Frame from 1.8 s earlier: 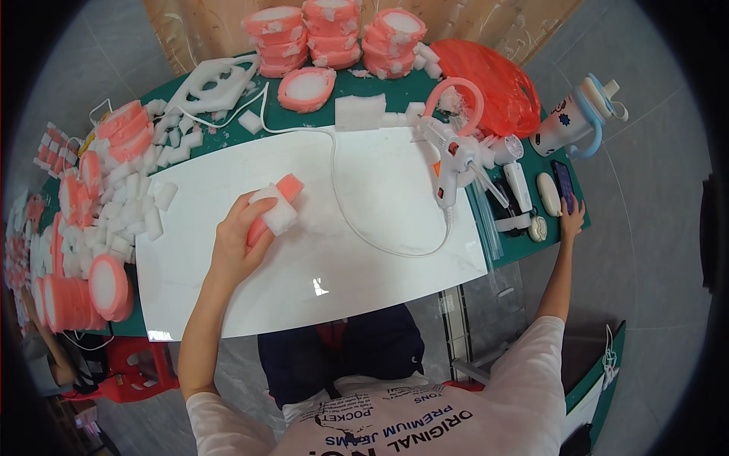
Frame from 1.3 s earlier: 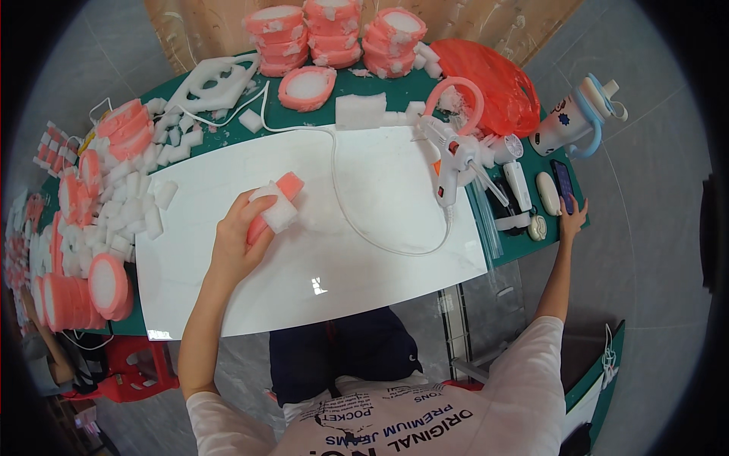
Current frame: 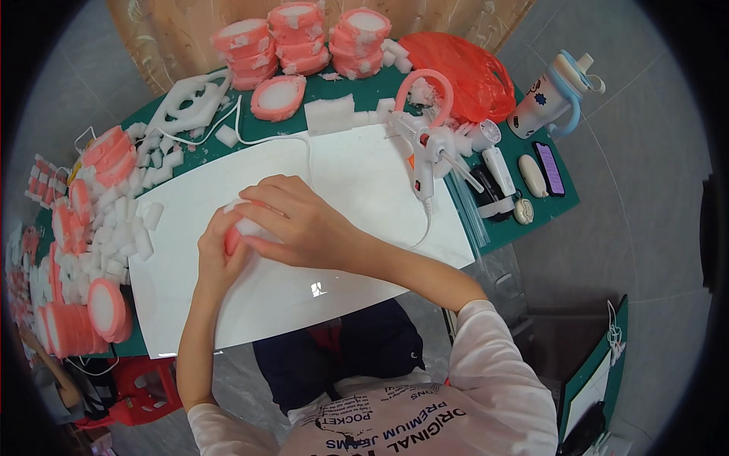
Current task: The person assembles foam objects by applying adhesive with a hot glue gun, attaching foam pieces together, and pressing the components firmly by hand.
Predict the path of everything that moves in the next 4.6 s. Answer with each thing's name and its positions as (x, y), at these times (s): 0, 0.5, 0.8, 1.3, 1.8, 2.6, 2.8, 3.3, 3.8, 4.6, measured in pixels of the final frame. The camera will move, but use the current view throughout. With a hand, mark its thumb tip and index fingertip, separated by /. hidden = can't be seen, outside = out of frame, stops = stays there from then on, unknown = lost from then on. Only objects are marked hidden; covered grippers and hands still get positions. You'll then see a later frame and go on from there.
pink-rimmed foam disc with white foam block: (244, 230) (267, 223) (263, 224) (261, 221) (262, 223) (263, 228) (264, 228) (265, 227) (265, 226) (323, 206)
left hand: (244, 238)/(239, 209) (259, 235)/(259, 209) (258, 233)/(258, 208) (261, 230)/(258, 204) (261, 231)/(258, 204) (262, 234)/(261, 209) (262, 234)/(261, 210) (263, 235)/(260, 207) (261, 236)/(260, 207) (307, 190)/(283, 77)
right hand: (255, 240)/(245, 211) (261, 233)/(248, 205) (259, 236)/(245, 206) (260, 233)/(247, 203) (258, 235)/(245, 204) (266, 233)/(249, 206) (267, 233)/(249, 207) (269, 231)/(248, 205) (269, 228)/(248, 205) (449, 157)/(456, 122)

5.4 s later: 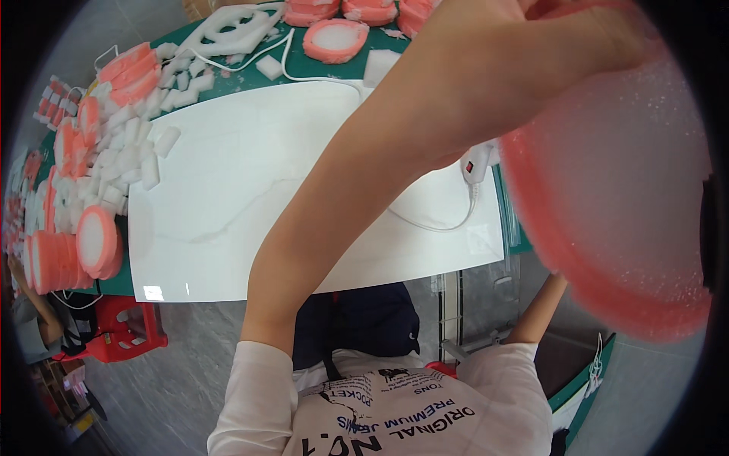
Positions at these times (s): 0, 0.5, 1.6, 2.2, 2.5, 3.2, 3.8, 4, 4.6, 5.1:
pink-rimmed foam disc with white foam block: (615, 188) (620, 209) (297, 162) (293, 163) (278, 171) (289, 172) (296, 174) (290, 174) (253, 105) (253, 105)
white hot glue gun: (476, 157) (476, 157) (476, 157) (476, 157) (476, 157) (476, 157) (476, 157) (476, 157) (489, 125) (490, 131)
left hand: (605, 66)/(591, 23) (564, 76)/(543, 28) (295, 151)/(290, 102) (299, 175)/(262, 102) (281, 187)/(246, 119) (267, 168)/(265, 152) (294, 193)/(280, 177) (289, 194)/(283, 161) (242, 131)/(240, 108) (243, 130)/(242, 108)
right hand: (570, 234)/(579, 221) (585, 193)/(585, 190) (627, 189)/(640, 197) (321, 187)/(307, 129) (315, 181)/(289, 145) (330, 179)/(304, 140) (312, 189)/(297, 147) (310, 186)/(298, 142) (470, 149)/(489, 137) (470, 144)/(471, 149)

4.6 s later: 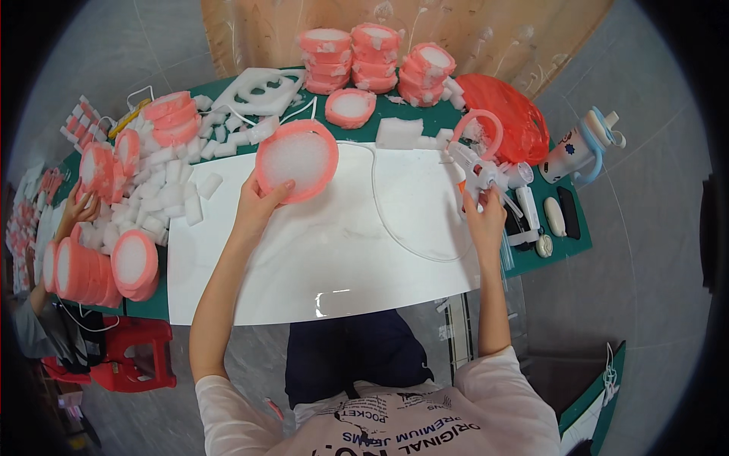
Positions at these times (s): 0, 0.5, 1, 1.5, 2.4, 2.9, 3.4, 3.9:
right hand: (466, 193)/(481, 182) (466, 190)/(468, 194) (458, 198)/(463, 193) (456, 197)/(459, 194) (457, 187)/(460, 190) stops

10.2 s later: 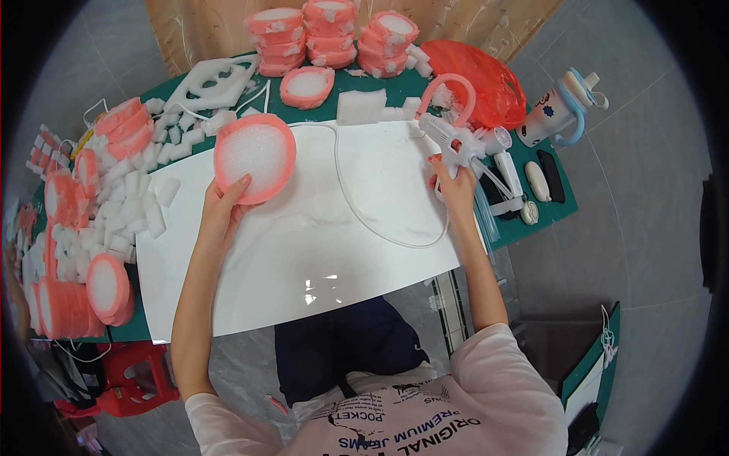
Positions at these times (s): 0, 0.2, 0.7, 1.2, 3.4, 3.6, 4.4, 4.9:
white hot glue gun: (452, 144) (450, 141) (450, 138) (452, 143) (449, 126) stops
right hand: (435, 160)/(435, 163) (433, 155)/(433, 159) (434, 152)/(434, 156) (434, 158)/(435, 160) (438, 146)/(439, 145) stops

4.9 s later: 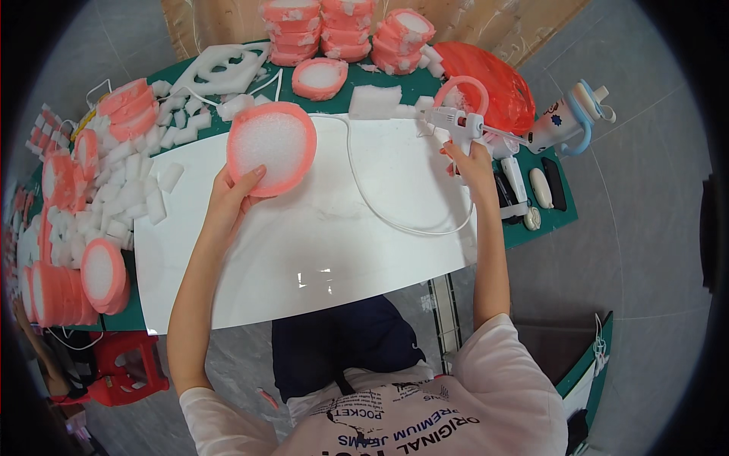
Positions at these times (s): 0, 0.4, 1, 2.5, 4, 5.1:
white hot glue gun: (460, 125) (463, 128) (463, 129) (463, 134) (463, 142) (477, 153)
right hand: (447, 145)/(449, 144) (450, 149)/(450, 149) (448, 149)/(449, 147) (448, 151)/(448, 151) (448, 160)/(447, 159) (462, 170)/(460, 168)

